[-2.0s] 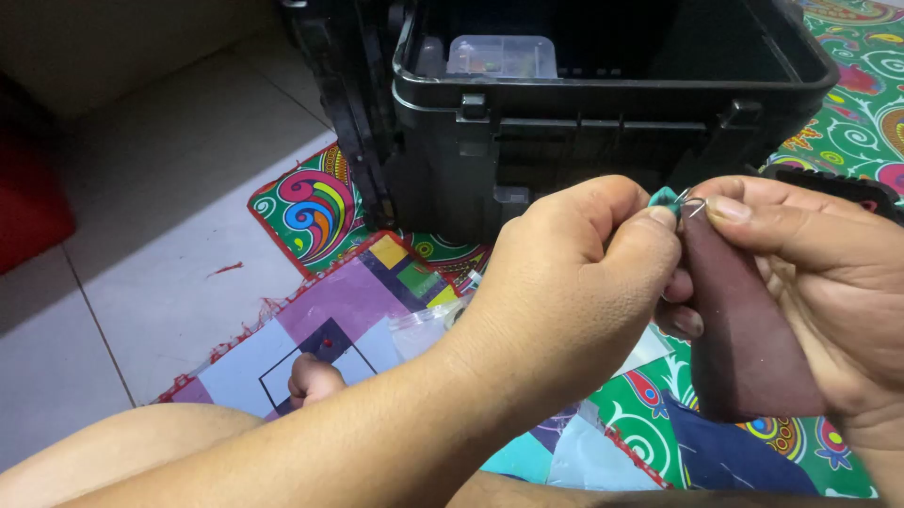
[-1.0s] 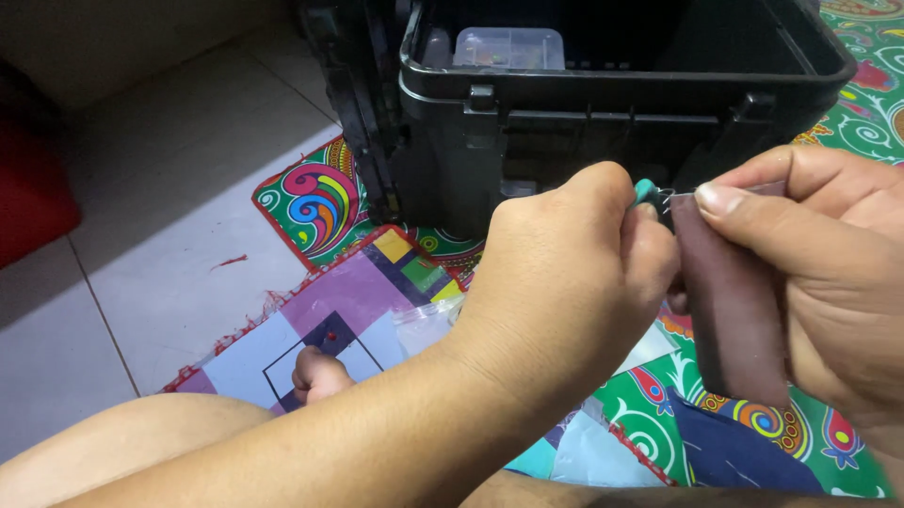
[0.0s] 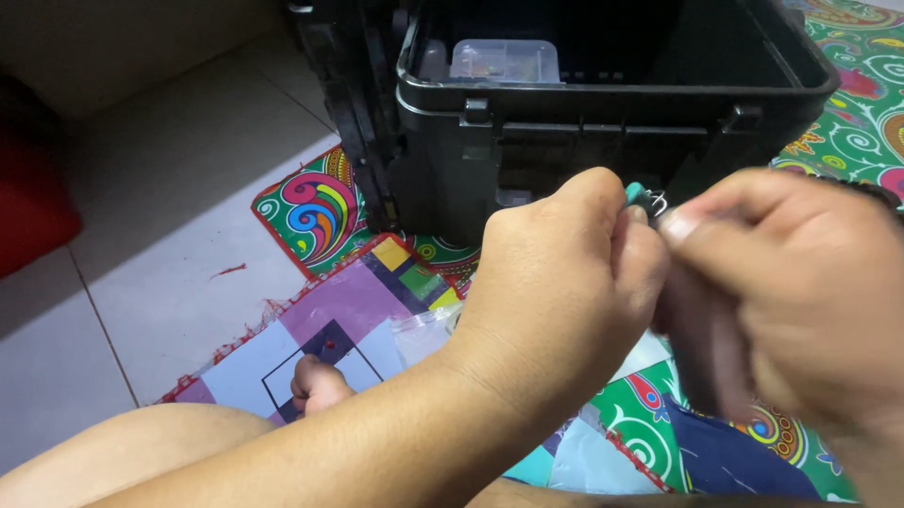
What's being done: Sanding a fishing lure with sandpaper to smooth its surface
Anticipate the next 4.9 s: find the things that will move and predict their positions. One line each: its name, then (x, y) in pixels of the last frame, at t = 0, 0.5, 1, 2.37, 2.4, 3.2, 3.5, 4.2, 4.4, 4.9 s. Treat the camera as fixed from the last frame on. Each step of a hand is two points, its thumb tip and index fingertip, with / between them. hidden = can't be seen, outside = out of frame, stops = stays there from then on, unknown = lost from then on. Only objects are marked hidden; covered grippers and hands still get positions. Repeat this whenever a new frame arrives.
teal fishing lure with hooks: (637, 195) (638, 207) (650, 223) (665, 235) (663, 235) (670, 233) (661, 221) (636, 204) (624, 209) (632, 227)
folded brown sandpaper: (706, 327) (750, 340) (750, 342) (765, 331) (767, 331) (765, 337) (751, 343) (738, 329) (750, 318) (731, 278)
left hand: (636, 230)/(620, 258) (620, 234)/(619, 281) (630, 248)/(635, 292) (643, 245)/(660, 298) (644, 245)/(662, 299) (675, 281)/(627, 247) (658, 249)/(646, 232) (641, 227)/(638, 237) (634, 225)/(625, 239) (620, 195)/(635, 219)
right hand: (692, 229)/(679, 234) (689, 231)/(679, 214) (671, 256)/(674, 229) (712, 246)/(704, 200) (714, 246)/(710, 196) (712, 243)/(702, 234) (709, 232)/(692, 241) (719, 209)/(700, 224) (772, 237)/(724, 210) (736, 229)/(704, 163)

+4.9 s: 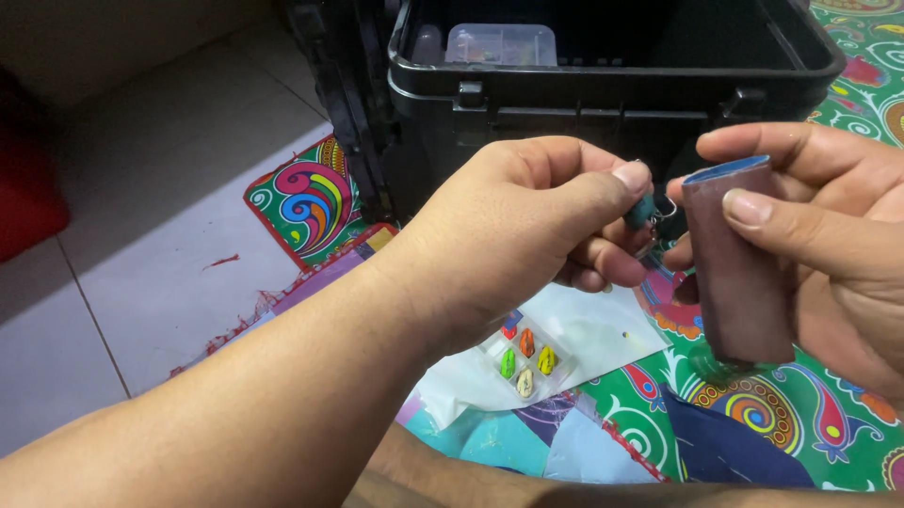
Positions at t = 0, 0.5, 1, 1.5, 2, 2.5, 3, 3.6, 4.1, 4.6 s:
teal fishing lure with hooks: (640, 210) (641, 211) (632, 214) (628, 221) (629, 233) (629, 239) (625, 235) (621, 236) (618, 231) (615, 240)
folded brown sandpaper: (740, 265) (729, 268) (694, 256) (686, 261) (677, 267) (679, 273) (680, 272) (686, 274) (701, 268) (704, 233)
left hand: (628, 176)/(643, 203) (623, 188)/(636, 204) (617, 208)/(626, 200) (612, 225)/(610, 209) (612, 239)/(614, 223) (620, 238)/(614, 230) (616, 230)/(618, 220) (610, 217)/(610, 225) (605, 217)/(610, 222) (605, 230)/(609, 230)
right hand: (746, 215)/(714, 146) (743, 204)/(699, 183) (723, 214)/(721, 168) (718, 214)/(716, 173) (694, 218)/(696, 184) (689, 227)/(691, 188) (695, 224)/(699, 188) (693, 239)/(697, 197) (707, 241)/(695, 185) (671, 252)/(659, 236)

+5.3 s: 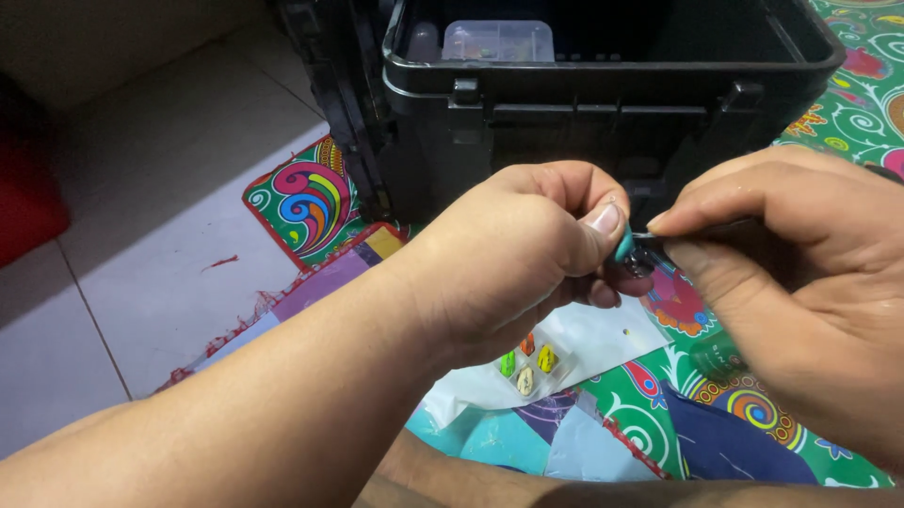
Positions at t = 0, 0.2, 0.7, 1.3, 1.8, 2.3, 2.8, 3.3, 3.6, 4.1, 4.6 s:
teal fishing lure with hooks: (623, 244) (625, 237) (631, 234) (644, 220) (641, 235) (646, 245) (632, 232) (638, 268) (638, 264) (638, 263) (642, 272)
folded brown sandpaper: (727, 237) (730, 229) (735, 222) (737, 306) (729, 311) (725, 317) (745, 322) (743, 345) (739, 342) (734, 341) (724, 332)
left hand: (614, 220)/(616, 235) (615, 222)/(613, 232) (618, 222)/(620, 227) (633, 197)/(629, 197) (635, 208)/(631, 218) (641, 216)/(643, 230) (628, 207)/(623, 214) (641, 238)/(637, 255) (635, 246)/(635, 253) (638, 234)/(637, 252) (634, 250)/(625, 269)
right hand: (681, 250)/(667, 243) (685, 243)/(673, 228) (693, 245)/(679, 224) (737, 217)/(702, 200) (726, 226)/(691, 208) (719, 235)/(677, 223) (724, 248)/(680, 229) (706, 265)/(666, 259) (705, 260)/(663, 245) (706, 250)/(660, 240) (708, 244)/(663, 234)

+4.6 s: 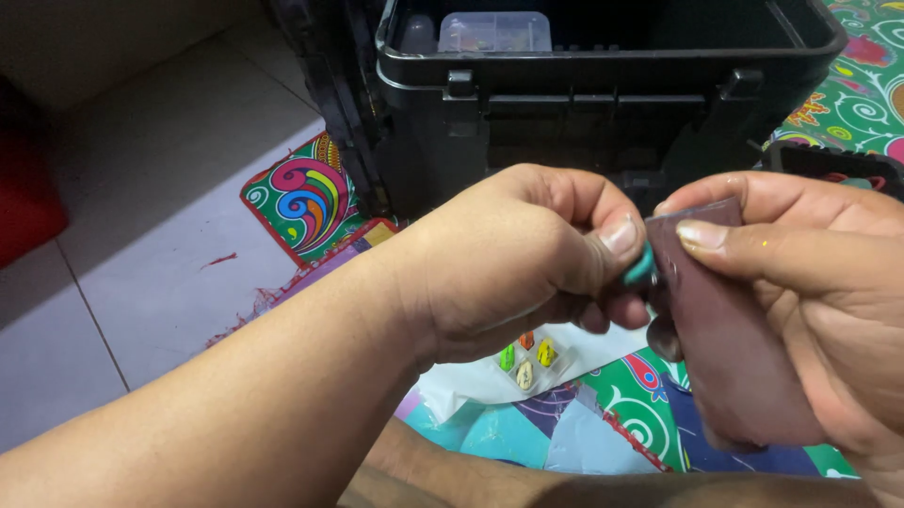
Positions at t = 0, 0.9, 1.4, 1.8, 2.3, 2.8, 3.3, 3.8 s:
teal fishing lure with hooks: (640, 264) (638, 228) (631, 220) (643, 231) (645, 253) (640, 234) (645, 251) (624, 231)
folded brown sandpaper: (725, 325) (765, 293) (729, 333) (735, 326) (721, 347) (742, 349) (732, 355) (754, 325)
left hand: (632, 242)/(622, 261) (633, 204)/(622, 219) (615, 235)/(617, 238) (621, 253)/(625, 246) (618, 274)/(629, 270) (607, 251)/(615, 248) (614, 269)/(626, 264) (609, 245)/(609, 240)
right hand: (709, 236)/(663, 226) (751, 207)/(690, 168) (703, 251)/(686, 245) (689, 274)/(681, 260) (698, 268)/(684, 283) (694, 278)/(687, 272) (687, 287)/(675, 283) (715, 244)/(701, 190)

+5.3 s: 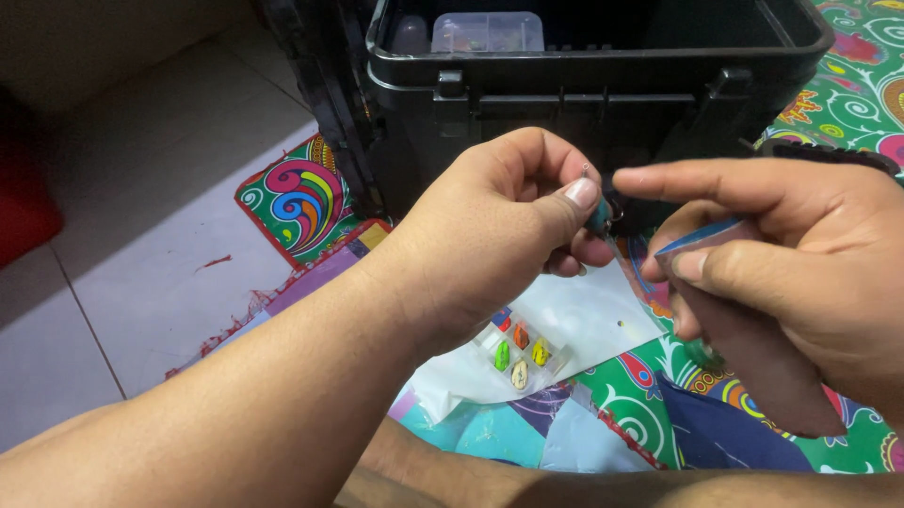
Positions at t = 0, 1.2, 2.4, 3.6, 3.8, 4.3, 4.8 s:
teal fishing lure with hooks: (599, 212) (619, 207) (642, 220) (596, 174) (592, 176) (582, 157) (609, 184)
folded brown sandpaper: (749, 336) (742, 328) (743, 310) (748, 302) (732, 276) (732, 275) (729, 309)
left hand: (588, 192)/(592, 198) (600, 196)/(605, 190) (625, 217)/(628, 191) (587, 161)/(583, 179) (583, 160)/(572, 177) (586, 160)/(588, 176) (611, 198)/(605, 211)
right hand: (693, 270)/(635, 188) (673, 243)/(637, 185) (685, 223)/(669, 216) (750, 222)/(692, 162) (709, 216)/(692, 150) (712, 193)/(665, 174) (710, 223)/(716, 219)

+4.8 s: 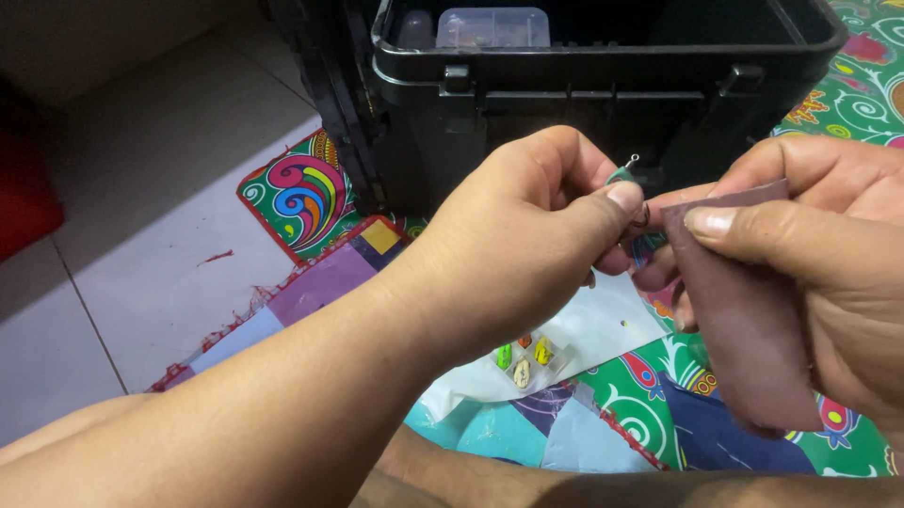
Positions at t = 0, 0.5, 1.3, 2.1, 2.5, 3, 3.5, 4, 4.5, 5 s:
teal fishing lure with hooks: (623, 183) (641, 199) (639, 208) (630, 204) (629, 200) (625, 213) (625, 224) (627, 232) (605, 207) (613, 200)
folded brown sandpaper: (740, 310) (724, 311) (724, 310) (725, 305) (723, 326) (714, 337) (713, 344) (719, 348) (737, 314) (723, 331)
left hand: (625, 197)/(618, 211) (641, 223)/(636, 230) (647, 230)/(638, 242) (640, 225)/(616, 239) (636, 217)/(620, 236) (627, 235)/(610, 246) (626, 245)/(609, 261) (632, 253)/(610, 266) (609, 218)/(603, 239) (621, 215)/(614, 235)
right hand: (723, 224)/(728, 220) (702, 223)/(703, 231) (713, 210)/(712, 215) (720, 207)/(692, 215) (699, 226)/(691, 233) (687, 236)/(679, 247) (680, 240)/(667, 254) (683, 243)/(668, 259) (714, 204)/(682, 224) (684, 222)/(677, 240)

